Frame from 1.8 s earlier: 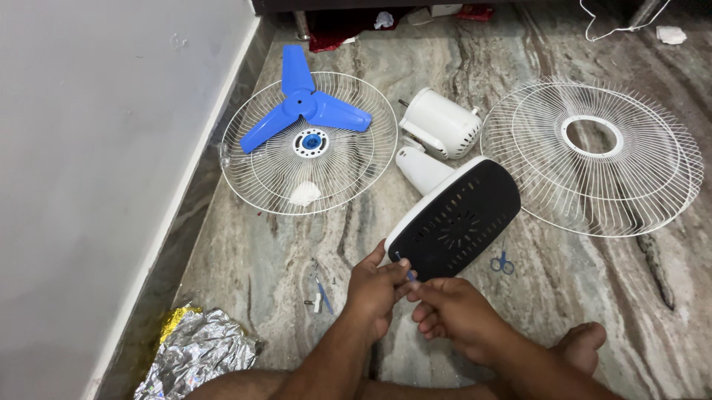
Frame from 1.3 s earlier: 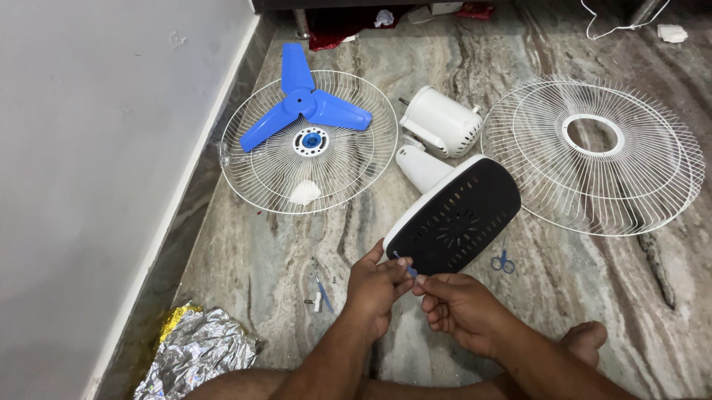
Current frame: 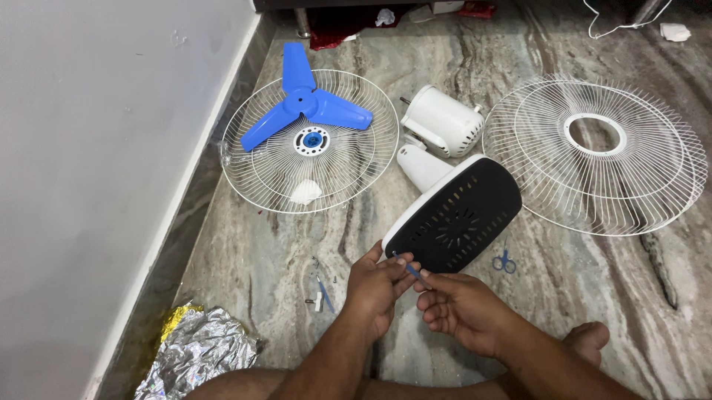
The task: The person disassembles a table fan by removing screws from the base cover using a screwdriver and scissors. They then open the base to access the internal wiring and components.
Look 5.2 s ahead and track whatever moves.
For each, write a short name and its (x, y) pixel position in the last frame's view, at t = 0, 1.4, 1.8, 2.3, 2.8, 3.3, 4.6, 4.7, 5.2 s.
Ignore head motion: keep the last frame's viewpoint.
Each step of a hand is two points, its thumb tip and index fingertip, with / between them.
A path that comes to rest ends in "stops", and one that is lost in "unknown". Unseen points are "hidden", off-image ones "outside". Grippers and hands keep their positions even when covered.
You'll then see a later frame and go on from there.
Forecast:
thin blue screwdriver tool: (413, 271) (410, 269) (410, 272) (412, 275) (410, 270) (410, 269) (419, 302) (430, 299) (441, 284)
left hand: (401, 261)/(391, 240) (402, 264)/(394, 238) (402, 262)/(380, 245) (402, 260)/(384, 240) (399, 259)/(391, 237) (404, 258)/(385, 240) (399, 284)/(354, 247) (368, 273)/(344, 237) (321, 295)/(313, 285)
right hand: (430, 274)/(422, 289) (425, 272)/(421, 291) (422, 280)/(417, 296) (427, 278)/(417, 293) (429, 275)/(418, 291) (423, 273)/(422, 293) (435, 317)/(446, 321) (442, 315)/(454, 318) (476, 281)/(491, 266)

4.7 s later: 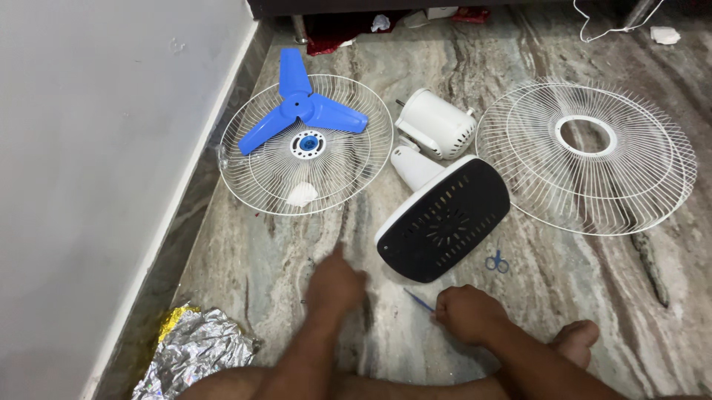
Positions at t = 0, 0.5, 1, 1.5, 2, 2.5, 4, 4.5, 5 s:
white table fan body with black base cover: (442, 209) (442, 209) (442, 209) (442, 209) (442, 209) (442, 209) (464, 209) stops
thin blue screwdriver tool: (421, 301) (433, 285) stops
small blue-handled scissors: (497, 261) (491, 269) (486, 277) (480, 285) (446, 282) (413, 280) (419, 278) stops
left hand: (359, 276)/(336, 241) (314, 298)/(306, 289) (340, 278)/(336, 265) (368, 287)/(356, 274) (407, 310)/(391, 293) (403, 286)/(396, 299) (402, 271)/(415, 239) (401, 273)/(412, 238) (408, 279)/(413, 235)
right hand: (433, 317)/(444, 320) (465, 283)/(481, 268) (497, 279)/(492, 275) (491, 287)/(482, 276) (435, 282)/(434, 275) (419, 285)/(422, 267) (409, 291)/(428, 285) (416, 291)/(432, 290) (409, 290)/(419, 298)

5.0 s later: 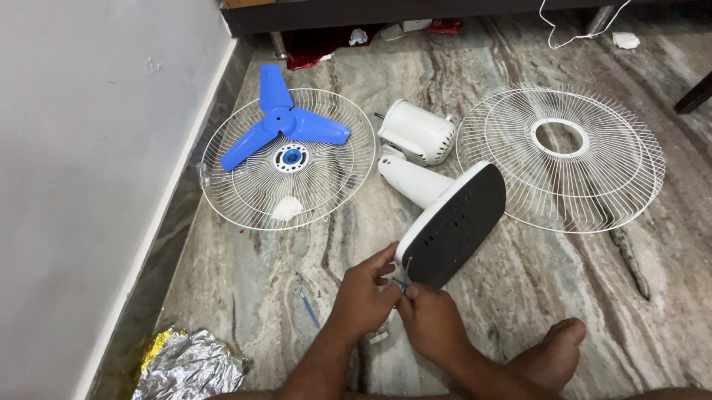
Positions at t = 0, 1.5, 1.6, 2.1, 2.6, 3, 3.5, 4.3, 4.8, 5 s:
small blue-handled scissors: (403, 283) (427, 257) (425, 258) (416, 263) (416, 269) (407, 278) (404, 266) (413, 258) (406, 258) (404, 257)
left hand: (393, 286)/(396, 242) (406, 268)/(403, 237) (405, 268)/(401, 236) (389, 275)/(397, 235) (393, 277)/(400, 237) (384, 276)/(398, 239) (376, 263)/(399, 247) (405, 278)/(407, 260) (397, 275)/(404, 245) (391, 263)/(399, 247)
right hand: (396, 296)/(406, 304) (430, 280)/(452, 249) (424, 280)/(443, 249) (411, 277)/(436, 265) (406, 289)/(434, 267) (395, 293)/(414, 304) (396, 270)/(396, 301) (408, 252)/(397, 281) (403, 255)/(389, 277) (402, 259)/(387, 276)

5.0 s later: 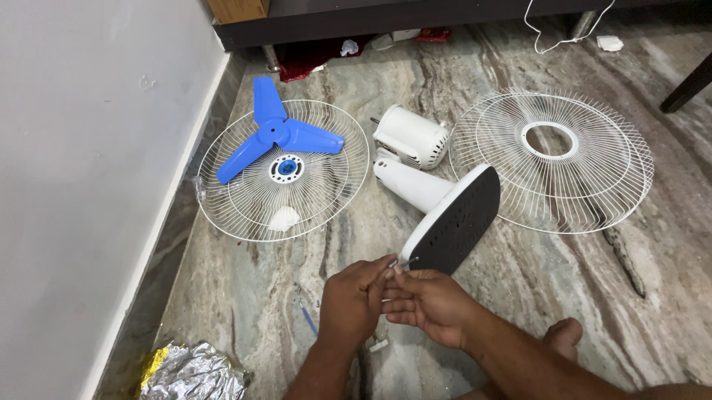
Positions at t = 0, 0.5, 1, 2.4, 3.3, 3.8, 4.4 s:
small blue-handled scissors: (399, 266) (407, 265) hidden (435, 261) (434, 261) (430, 261) (431, 268)
left hand: (387, 273)/(394, 257) (397, 270)/(398, 255) (397, 268)/(396, 253) (404, 293)/(411, 246) stops
right hand: (398, 268)/(384, 286) (401, 278)/(395, 290) (400, 283)/(402, 265) (447, 254)/(436, 267) (435, 273)/(430, 278) (432, 267)/(439, 261) (432, 277)/(437, 265)

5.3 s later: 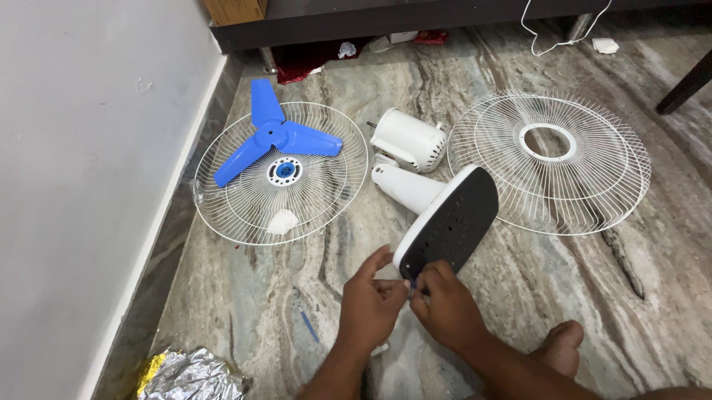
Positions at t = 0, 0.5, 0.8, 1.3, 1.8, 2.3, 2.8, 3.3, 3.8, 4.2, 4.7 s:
small blue-handled scissors: (413, 284) (402, 288) (414, 293) (423, 289) (413, 285) (415, 269) (408, 268) (409, 268) (417, 267) stops
left hand: (404, 284)/(388, 246) (400, 293)/(401, 300) (408, 297)/(407, 301) (393, 288)/(401, 250) (388, 286)/(400, 252) (385, 287)/(402, 261) (401, 273)/(401, 263) (393, 295)/(408, 254) (394, 285)/(415, 257) (410, 293)/(424, 256) (410, 289)/(418, 251)
right hand: (415, 296)/(421, 285) (408, 303)/(409, 290) (411, 306)/(419, 304) (407, 308)/(428, 304) (405, 303)/(420, 314) (411, 277)/(397, 302) (409, 265)/(391, 292) (411, 263)/(388, 285) (409, 273)/(398, 288) (412, 277)/(402, 288) (412, 276)/(405, 290)

